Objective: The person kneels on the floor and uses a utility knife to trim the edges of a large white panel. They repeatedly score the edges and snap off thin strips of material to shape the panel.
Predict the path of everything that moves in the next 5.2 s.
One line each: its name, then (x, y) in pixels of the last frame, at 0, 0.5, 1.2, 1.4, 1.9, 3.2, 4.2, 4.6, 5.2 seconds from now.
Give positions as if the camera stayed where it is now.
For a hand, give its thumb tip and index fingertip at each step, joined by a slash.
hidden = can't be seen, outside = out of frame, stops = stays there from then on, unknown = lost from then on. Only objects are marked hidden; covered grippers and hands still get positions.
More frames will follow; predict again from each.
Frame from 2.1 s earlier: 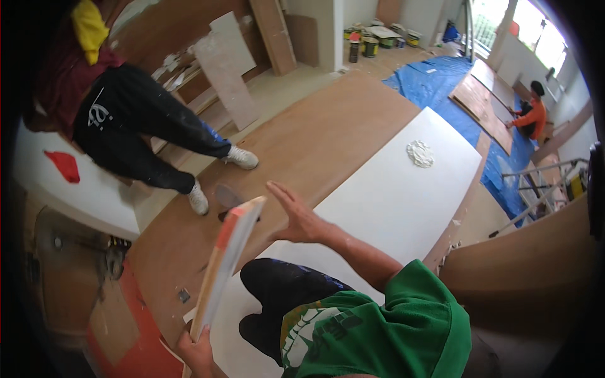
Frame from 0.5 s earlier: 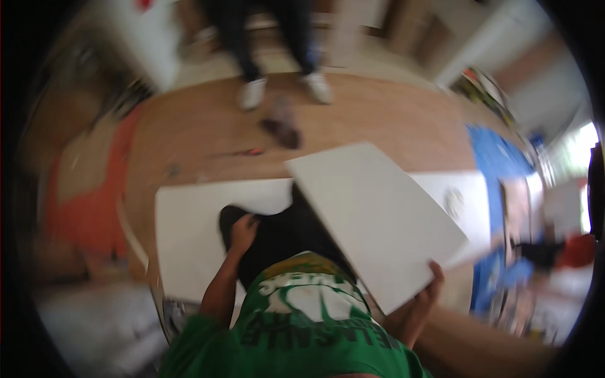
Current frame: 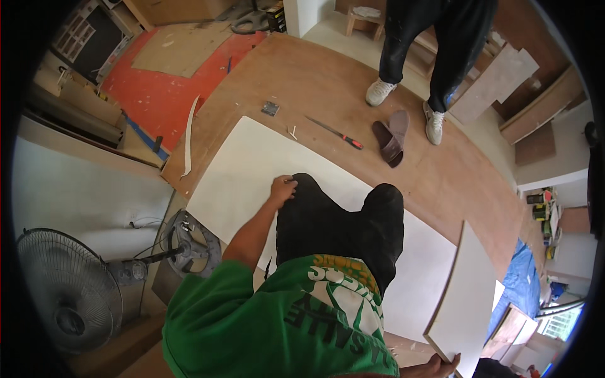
small white laminated board: (465, 301) (466, 353) (493, 374) (520, 370) hidden hidden hidden hidden hidden
metal file with red and black handle: (337, 134) (337, 134) (337, 134) (337, 134) (337, 134) (340, 163) (323, 159) (328, 158) (478, 288)
left hand: (296, 183)/(290, 178) (284, 171)/(282, 167) (293, 190)/(291, 186) (296, 193)/(294, 191) (289, 181)/(284, 177) (305, 178)/(277, 158) (302, 157)/(283, 163) (293, 171)/(281, 167) (299, 172)/(290, 161)
right hand: (453, 349)/(459, 349) outside outside outside/(486, 374) (402, 216)/(405, 211) (347, 183)/(341, 174) (325, 163)/(320, 161) (336, 173)/(331, 167) (484, 285)/(485, 283)

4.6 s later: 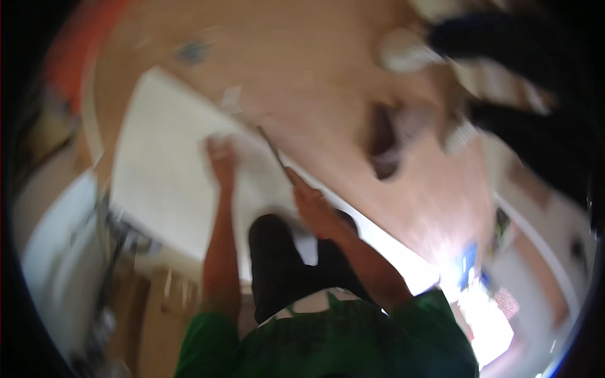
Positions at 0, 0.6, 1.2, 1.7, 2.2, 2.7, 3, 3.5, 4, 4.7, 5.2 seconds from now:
metal file with red and black handle: (286, 172) (407, 316) (302, 178) (278, 160) (277, 164) (277, 158) (276, 162) (282, 158) (282, 162) (293, 169) (294, 169)
left hand: (235, 143)/(218, 134) (245, 141)/(233, 124) (240, 152)/(218, 147) (250, 135)/(213, 140) stops
right hand: (296, 191)/(291, 172) (415, 309)/(418, 304) (310, 188)/(305, 168) (280, 162)/(273, 147) (281, 168)/(273, 152) (283, 162)/(274, 146) (282, 166)/(273, 149) (285, 166)/(278, 152) (286, 167)/(278, 149) (292, 171)/(283, 154) (294, 174)/(286, 156)

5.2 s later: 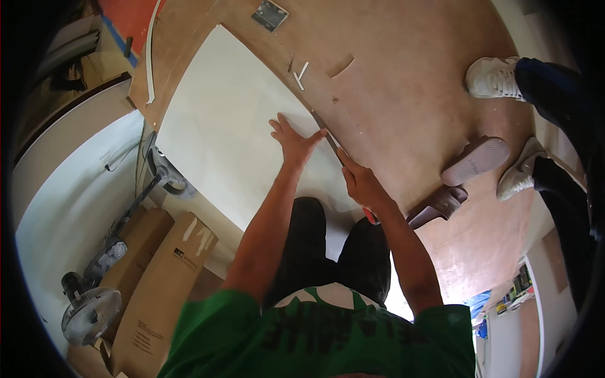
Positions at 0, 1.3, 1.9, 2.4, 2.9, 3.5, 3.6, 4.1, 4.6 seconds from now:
metal file with red and black handle: (345, 163) (354, 176) (359, 184) (365, 189) (368, 193) (370, 200) (369, 199) (368, 203) (375, 209)
left hand: (327, 133)/(279, 116) (337, 147)/(292, 127) (342, 156)/(297, 136) (346, 159)/(301, 142) (352, 166)/(306, 145) (353, 168)/(309, 144) (353, 170)/(309, 146) (354, 173)/(309, 150) (361, 181)/(317, 162)
right hand: (344, 168)/(341, 148) (354, 182)/(350, 162) (358, 191)/(356, 170) (365, 196)/(361, 176) (367, 202)/(364, 183) (368, 201)/(365, 183) (369, 202)/(366, 184) (367, 209)/(365, 190) (375, 216)/(373, 196)

